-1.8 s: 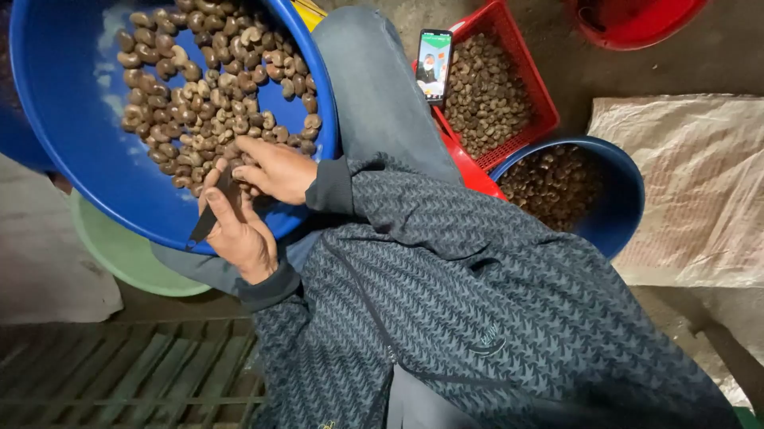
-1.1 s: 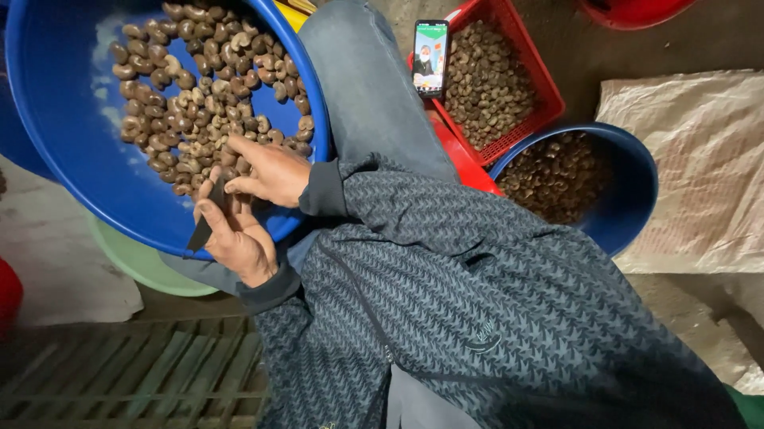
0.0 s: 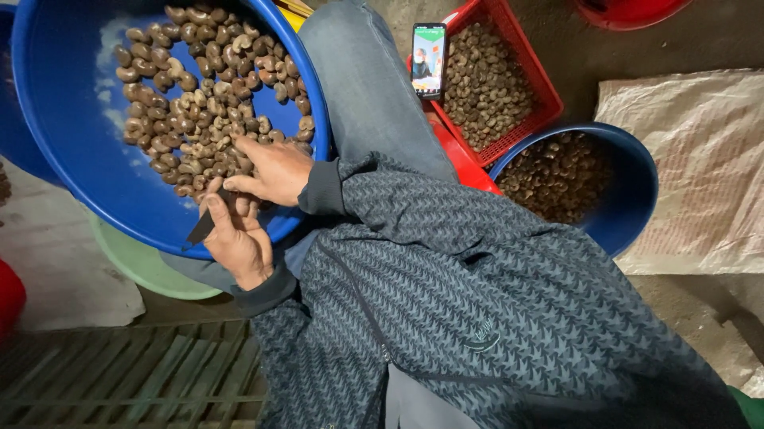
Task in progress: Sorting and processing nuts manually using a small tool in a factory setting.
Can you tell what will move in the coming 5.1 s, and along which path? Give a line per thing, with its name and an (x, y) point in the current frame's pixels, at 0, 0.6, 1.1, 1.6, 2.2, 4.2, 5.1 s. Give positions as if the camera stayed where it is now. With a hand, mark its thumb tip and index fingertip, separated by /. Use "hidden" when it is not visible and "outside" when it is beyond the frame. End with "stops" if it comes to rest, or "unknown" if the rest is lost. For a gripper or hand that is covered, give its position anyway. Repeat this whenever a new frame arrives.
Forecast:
small dark flat knife: (210, 216) (213, 215) (219, 214) (263, 203) (267, 206) (254, 209) (227, 217)
left hand: (209, 199)/(217, 178) (212, 202)/(216, 180) (221, 205)/(226, 185) (278, 187)/(286, 178) (278, 194)/(289, 185) (264, 196)/(273, 183) (227, 206)/(237, 185)
right hand: (231, 174)/(237, 142) (235, 169)/(242, 137) (267, 118)/(264, 110) (532, 141)/(553, 144) (497, 75)/(493, 63) (291, 5)/outside (277, 123)/(272, 111)

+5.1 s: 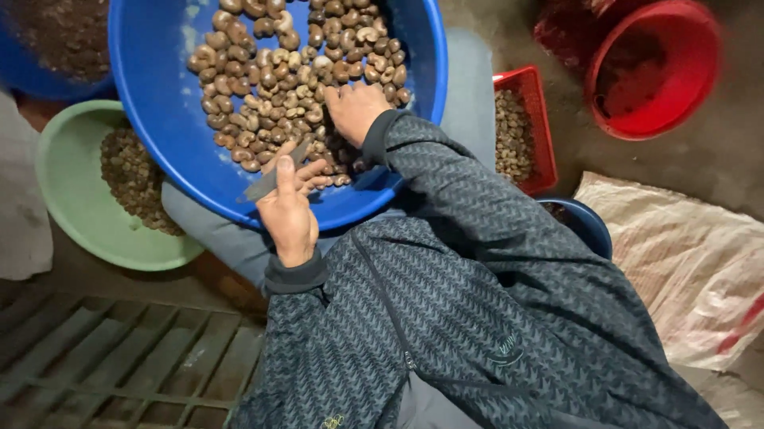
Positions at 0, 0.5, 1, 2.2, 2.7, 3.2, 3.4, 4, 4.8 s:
dark brown cashew nut: hidden hidden (296, 146) (312, 134) (314, 131) (315, 134) (317, 138) (317, 137) (315, 146)
left hand: (285, 162)/(295, 146) (274, 150)/(296, 147) (270, 155)/(275, 139) (271, 156)/(276, 137) (273, 161)/(282, 141) (274, 165)/(281, 144) (281, 166)/(286, 146) (282, 171)/(293, 152) (275, 166)/(285, 149)
right hand: (337, 104)/(337, 91) (321, 99)/(329, 97) (308, 155)/(298, 117) (312, 147)/(312, 116) (315, 140)/(314, 121) (316, 145)/(313, 121) (319, 148)/(316, 120) (320, 151)/(317, 123) (320, 162)/(309, 121)

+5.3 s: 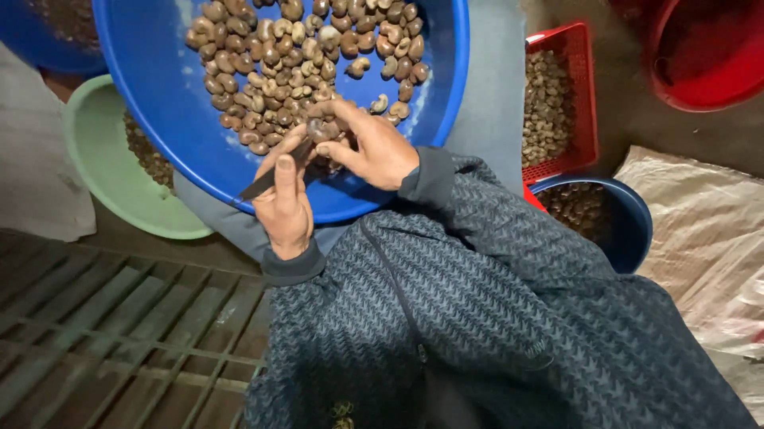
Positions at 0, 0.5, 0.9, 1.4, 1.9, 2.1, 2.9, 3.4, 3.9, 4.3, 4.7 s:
dark brown cashew nut: (321, 130) (317, 129) (322, 128) (338, 116) hidden hidden hidden hidden hidden hidden hidden
pale tan cashew nut: hidden hidden hidden hidden hidden hidden hidden (329, 100) (330, 128) stops
left hand: (281, 156)/(292, 130) (286, 159)/(296, 134) (294, 160)/(299, 133) (278, 159)/(285, 132) (281, 150)/(294, 130) (288, 146)/(304, 132) (291, 153)/(298, 131) (286, 152)/(294, 128) (303, 153)/(311, 127) stops
right hand: (323, 146)/(312, 108) (324, 138)/(306, 117) (331, 133)/(305, 114) (357, 125)/(328, 101) (574, 135)/(582, 126) (575, 155)/(587, 152) (348, 87)/(330, 73) (337, 113)/(330, 88) (333, 143)/(318, 111) stops

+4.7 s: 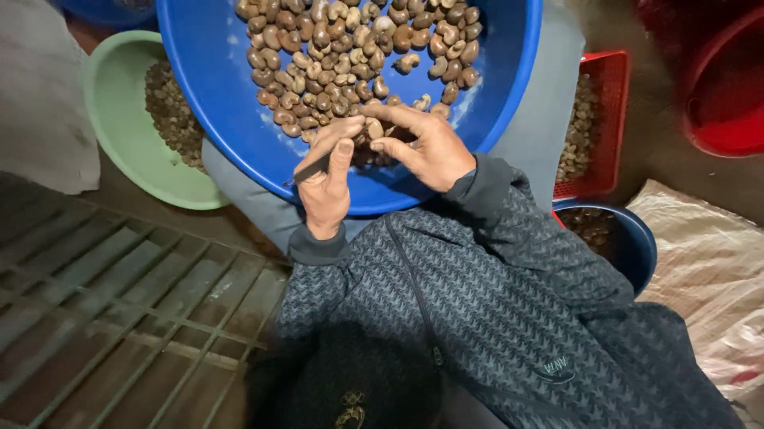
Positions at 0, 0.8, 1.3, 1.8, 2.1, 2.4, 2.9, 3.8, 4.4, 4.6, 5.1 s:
right hand: (376, 141)/(365, 104) (381, 132)/(375, 100) (386, 134)/(368, 103) (382, 137)/(369, 104) (383, 132)/(365, 104) (383, 126)/(365, 106) (376, 136)/(370, 110) (384, 133)/(378, 110) stops

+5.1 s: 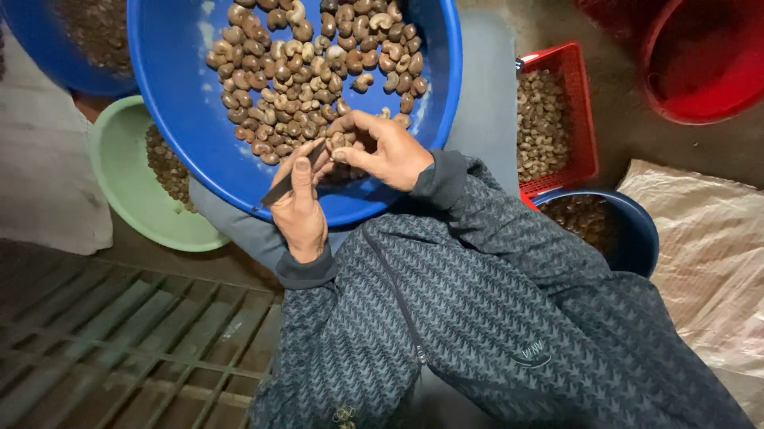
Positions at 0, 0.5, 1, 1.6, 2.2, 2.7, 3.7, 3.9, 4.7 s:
small dark flat knife: (291, 178) (291, 178) (310, 174) (314, 173) (311, 173) (286, 177) (298, 194) (297, 196) (292, 188)
mottled brown cashew nut: hidden hidden hidden hidden hidden (333, 113) (342, 148) (342, 148) (332, 149)
left hand: (300, 163)/(310, 143) (302, 164)/(311, 142) (324, 160)/(332, 145) (327, 157)/(339, 143) (326, 159)/(334, 145) (294, 166)/(300, 144) (318, 171)/(328, 149) (319, 172)/(331, 151) (315, 165)/(326, 147)
right hand: (339, 148)/(334, 128) (342, 148)/(336, 128) (565, 124)/(576, 121) (575, 159)/(587, 153) (356, 90)/(349, 77) (345, 123)/(330, 98) (347, 160)/(334, 128) (347, 162)/(337, 129) (336, 161)/(338, 134)

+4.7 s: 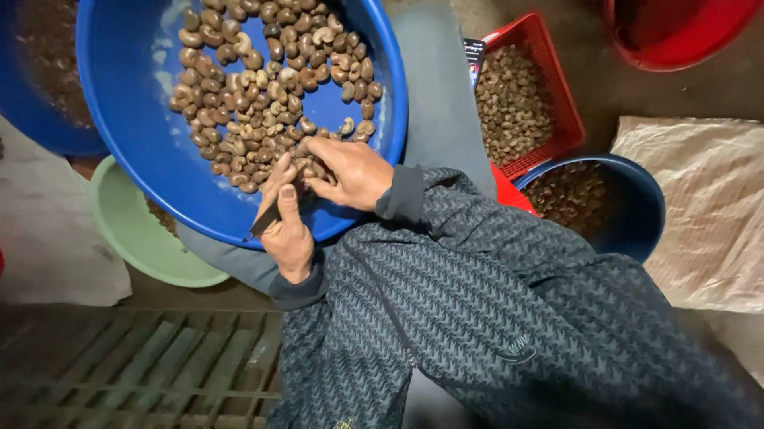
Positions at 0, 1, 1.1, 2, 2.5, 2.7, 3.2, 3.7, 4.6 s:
left hand: (288, 187)/(296, 167) (276, 184)/(282, 164) (274, 183)/(280, 163) (269, 192)/(274, 172) (265, 195)/(270, 172) (266, 192)/(271, 170) (273, 191)/(277, 170) (267, 195)/(272, 173) (266, 196)/(274, 175)
right hand: (310, 178)/(305, 153) (302, 171)/(292, 139) (302, 174)/(293, 143) (301, 173)/(293, 139) (294, 172)/(291, 147) (297, 167)/(289, 146) (302, 168)/(287, 141) (301, 167)/(281, 153) (303, 167)/(286, 146)

